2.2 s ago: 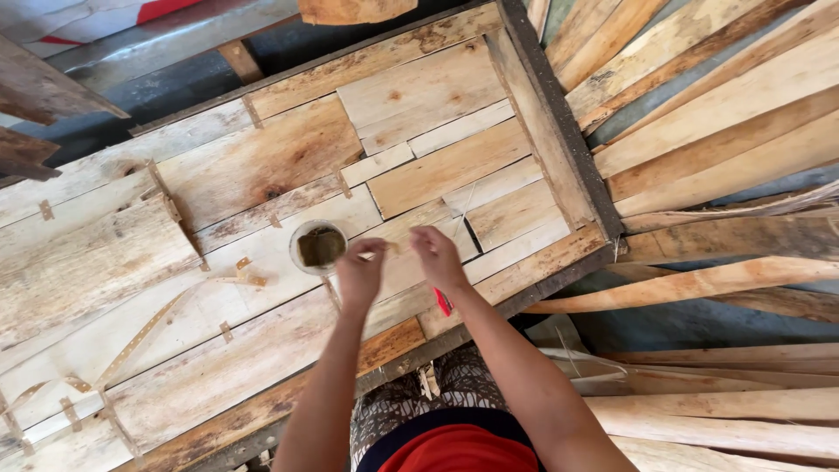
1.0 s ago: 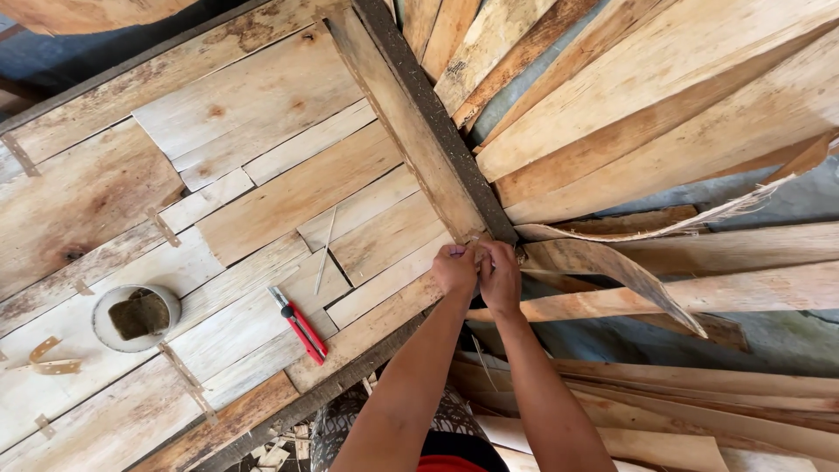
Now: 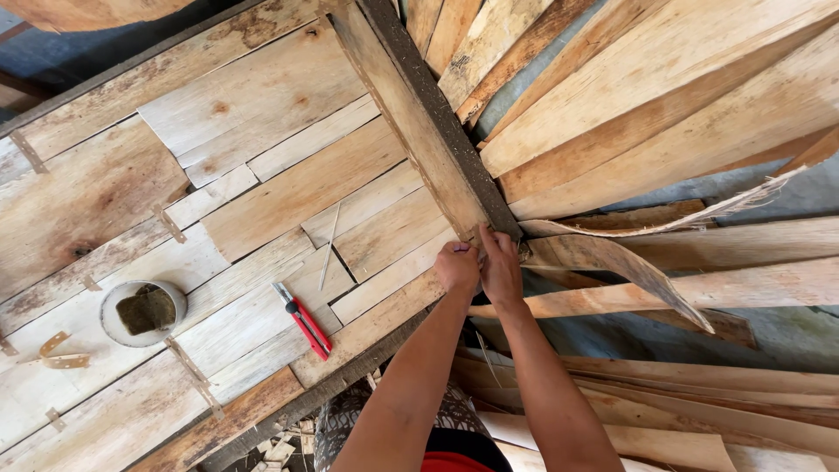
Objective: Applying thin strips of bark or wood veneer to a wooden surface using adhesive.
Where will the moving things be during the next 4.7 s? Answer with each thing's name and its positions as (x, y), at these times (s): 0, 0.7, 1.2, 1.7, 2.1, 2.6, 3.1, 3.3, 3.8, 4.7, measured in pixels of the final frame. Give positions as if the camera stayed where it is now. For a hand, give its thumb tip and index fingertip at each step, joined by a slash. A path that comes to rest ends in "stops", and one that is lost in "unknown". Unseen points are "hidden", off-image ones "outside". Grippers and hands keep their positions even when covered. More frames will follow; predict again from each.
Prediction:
small round plastic cup with sponge: (143, 312) (143, 312) (143, 312) (143, 312) (143, 312) (143, 312) (143, 312) (143, 312) (143, 312) (169, 350)
long perforated brown paper tape strip: (37, 358) (37, 358) (37, 358) (37, 358) (37, 358) (37, 358) (37, 358) (37, 358) (37, 358) (1, 432)
left hand: (473, 247)/(467, 249) (472, 247)/(466, 250) (468, 269)/(468, 265) (444, 263)/(437, 231) (439, 262)/(425, 226) (439, 266)/(425, 230) (409, 258)/(403, 231) (350, 282)/(349, 269) (135, 355)/(133, 354) (87, 358)/(91, 348)
right hand: (483, 256)/(481, 226) (476, 228)/(489, 238) (478, 242)/(487, 241) (447, 261)/(476, 227) (449, 247)/(469, 214) (422, 232)/(434, 187) (417, 235)/(430, 186) (406, 234)/(416, 187) (199, 319)/(206, 313) (188, 331)/(206, 318)

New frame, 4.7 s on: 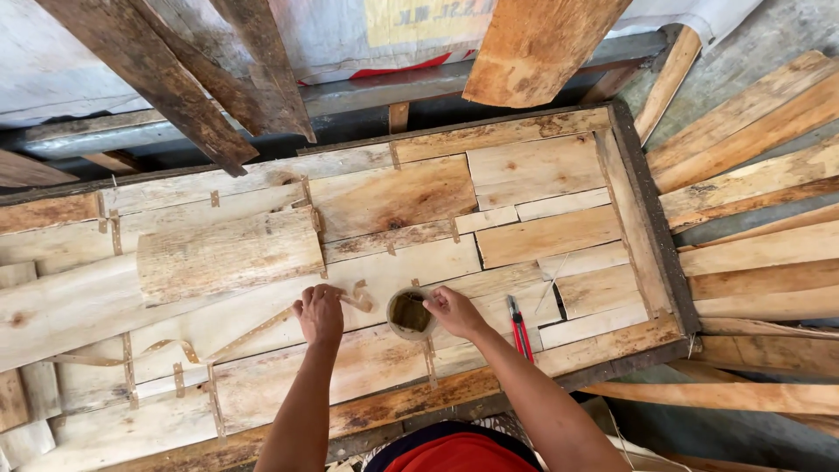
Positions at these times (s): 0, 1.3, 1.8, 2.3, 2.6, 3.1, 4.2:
long perforated brown paper tape strip: (256, 332) (298, 328) (291, 316) (288, 314) (289, 310) (272, 303) (272, 303)
medium length of brown paper tape: hidden hidden hidden hidden hidden (419, 269) (425, 296)
left hand: (337, 298)/(340, 291) (387, 289)/(386, 290) (393, 289)/(393, 291) (398, 287)/(400, 286) (398, 286)/(401, 279) (407, 281)/(403, 259) (412, 323)/(409, 342)
right hand: (424, 305)/(432, 300) (464, 260)/(458, 261) (436, 279)/(435, 270) (412, 285)/(414, 280) (416, 277)/(417, 279) (413, 274)/(416, 257) (414, 314)/(441, 284)

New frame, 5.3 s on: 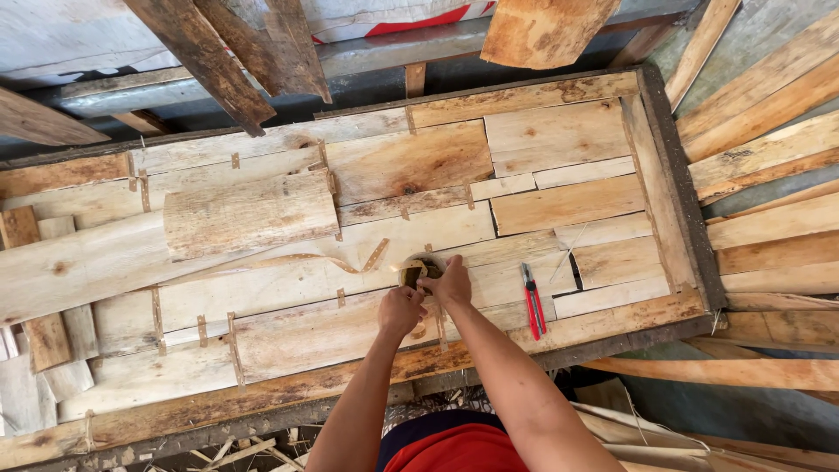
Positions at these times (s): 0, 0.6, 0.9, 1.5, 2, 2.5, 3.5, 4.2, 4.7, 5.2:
medium length of brown paper tape: (412, 266) (426, 272) (423, 266) (418, 266) (425, 260) (425, 258) (415, 284) (391, 294) (388, 297) (402, 286)
left hand: (420, 291)/(419, 305) (434, 359)/(431, 371) (386, 313)/(389, 302) (368, 268)/(363, 261) (416, 260)/(405, 262) (433, 257)/(409, 259) (399, 299)/(401, 302) (363, 311)/(363, 312) (361, 312)/(361, 313) (370, 297)/(372, 297)
right hand: (418, 281)/(448, 264) (421, 270)/(449, 262) (423, 267)/(448, 256) (422, 269)/(442, 258) (424, 271)/(444, 259) (424, 270)/(445, 259) (421, 274)/(447, 260) (426, 267)/(439, 263) (424, 270)/(438, 263) (444, 261)/(452, 262)

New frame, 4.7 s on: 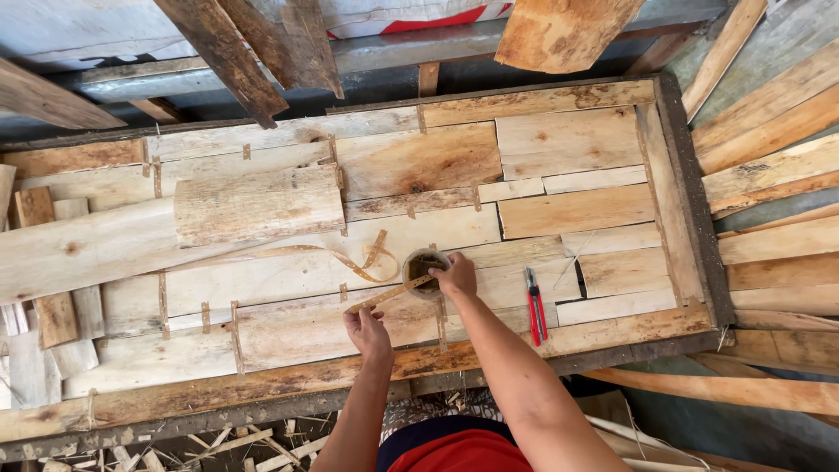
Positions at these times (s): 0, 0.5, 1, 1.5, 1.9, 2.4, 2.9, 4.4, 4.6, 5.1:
medium length of brown paper tape: (392, 292) (407, 281) (450, 266) (509, 228) (538, 248) (538, 226) (550, 239) (535, 183) stops
left hand: (365, 306)/(364, 306) (374, 291)/(376, 292) (419, 280)/(421, 281) (483, 268)/(486, 270) (545, 285)/(546, 290) (541, 256)/(541, 263) (546, 263)/(545, 270) (500, 168)/(500, 141) stops
right hand: (430, 267)/(445, 261) (451, 259)/(459, 260) (505, 242)/(504, 240) (530, 194)/(529, 195) (525, 178)/(526, 176) (538, 180)/(543, 181) (534, 195)/(540, 190) (519, 141)/(523, 140) stops

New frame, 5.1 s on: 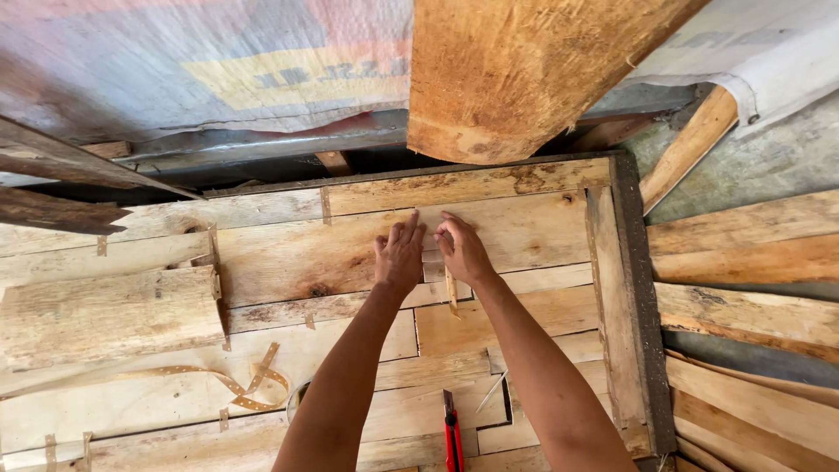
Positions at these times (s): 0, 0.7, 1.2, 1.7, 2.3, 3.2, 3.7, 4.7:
left hand: (414, 253)/(421, 224) (416, 251)/(415, 217) (417, 253)/(415, 217) (409, 251)/(417, 218) (413, 247)/(416, 212) (417, 243)/(420, 206) (424, 235)/(426, 213) (427, 209)/(422, 211)

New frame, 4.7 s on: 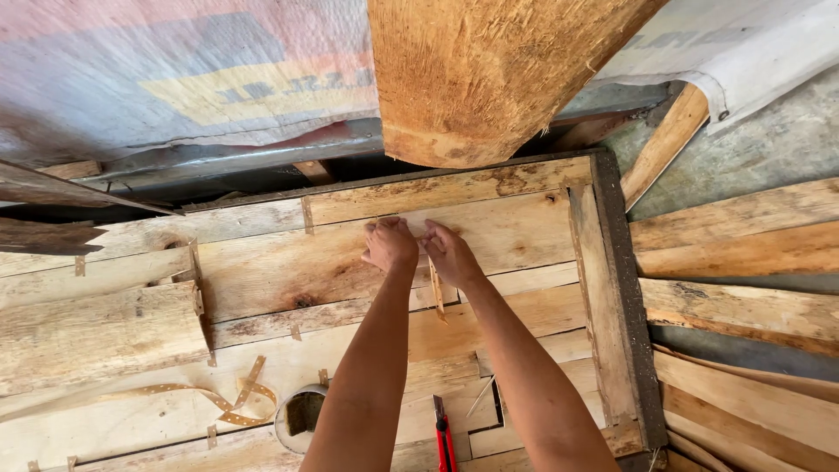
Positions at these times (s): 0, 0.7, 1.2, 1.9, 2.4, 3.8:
medium length of brown paper tape: (437, 287) (437, 282) (437, 285) (436, 288) (430, 279) (419, 267)
left hand: (402, 222)/(397, 224) (390, 225)/(390, 216) (395, 241)/(396, 209) (392, 248)/(400, 220) stops
right hand: (423, 243)/(426, 243) (426, 239)/(429, 240) (426, 238)/(429, 239) (422, 238)/(425, 237) (409, 224)/(409, 227) (405, 222)/(420, 219)

